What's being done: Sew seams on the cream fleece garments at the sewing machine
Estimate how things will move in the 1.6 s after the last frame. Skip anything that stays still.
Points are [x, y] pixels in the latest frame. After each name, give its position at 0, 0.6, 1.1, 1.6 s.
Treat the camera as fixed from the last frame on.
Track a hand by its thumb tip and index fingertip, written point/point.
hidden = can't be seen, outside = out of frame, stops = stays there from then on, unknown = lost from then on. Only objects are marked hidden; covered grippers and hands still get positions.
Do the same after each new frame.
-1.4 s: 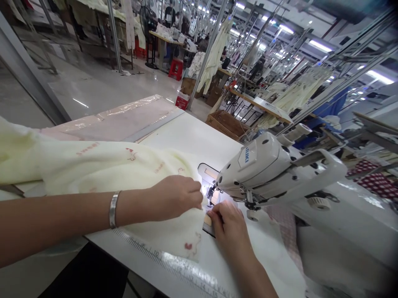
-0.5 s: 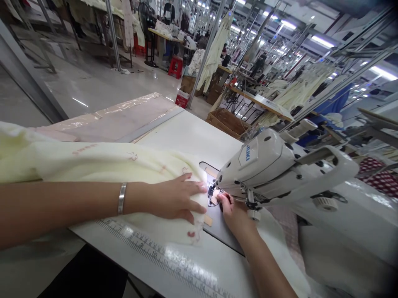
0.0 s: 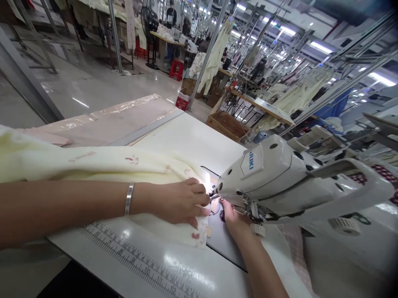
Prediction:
left hand: [199, 227]/[206, 216] outside/[199, 291] [193, 230]/[204, 221] [194, 228]/[203, 221]
right hand: [224, 196]/[219, 196] [217, 240]/[204, 219] [216, 242]/[216, 218] [210, 246]/[210, 220]

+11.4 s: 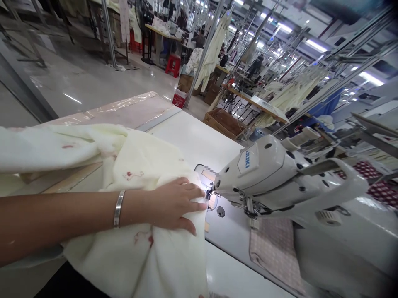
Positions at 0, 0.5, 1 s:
left hand: [197, 231]/[206, 209] [195, 241]/[200, 219] [194, 196]/[202, 192]

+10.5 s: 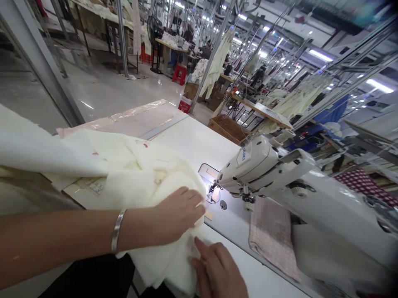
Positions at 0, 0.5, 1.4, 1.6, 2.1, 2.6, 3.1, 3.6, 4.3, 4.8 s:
left hand: [191, 213]/[198, 211] [196, 220]/[203, 207] [200, 224]/[216, 200] [203, 219]/[207, 207] [202, 208]/[204, 211] [201, 209]/[204, 211] [207, 190]/[205, 190] [210, 168]/[211, 163] [186, 201]/[186, 197] [194, 199]/[194, 193]
right hand: [203, 258]/[197, 239] [217, 202]/[216, 205] [225, 200]/[224, 201] [226, 200]/[224, 201] [218, 208]/[213, 208] [200, 250]/[195, 243] [209, 218]/[203, 214] [203, 210]/[198, 205] [200, 203]/[199, 196] [198, 201]/[196, 202]

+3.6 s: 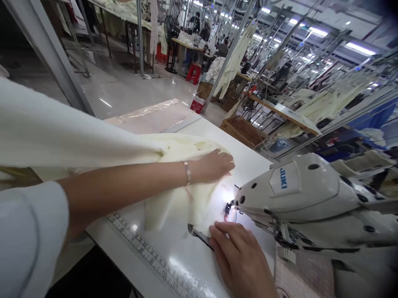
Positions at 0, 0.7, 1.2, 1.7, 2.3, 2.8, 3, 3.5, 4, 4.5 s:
left hand: [226, 181]/[227, 175] [195, 224]/[196, 218] [206, 223]/[206, 215] [194, 225]/[196, 222] [205, 228]/[204, 222] [220, 216]/[227, 200] [217, 224]/[223, 207] [222, 224]/[214, 222] [222, 220]/[216, 222] [193, 210]/[195, 214]
right hand: [216, 240]/[210, 231] [212, 227]/[211, 218] [210, 226]/[207, 226] [213, 232]/[206, 232] [215, 247]/[212, 237] [224, 226]/[222, 225] [221, 235]/[220, 239] [226, 237]/[221, 237] [239, 229]/[238, 217] [243, 235]/[238, 225]

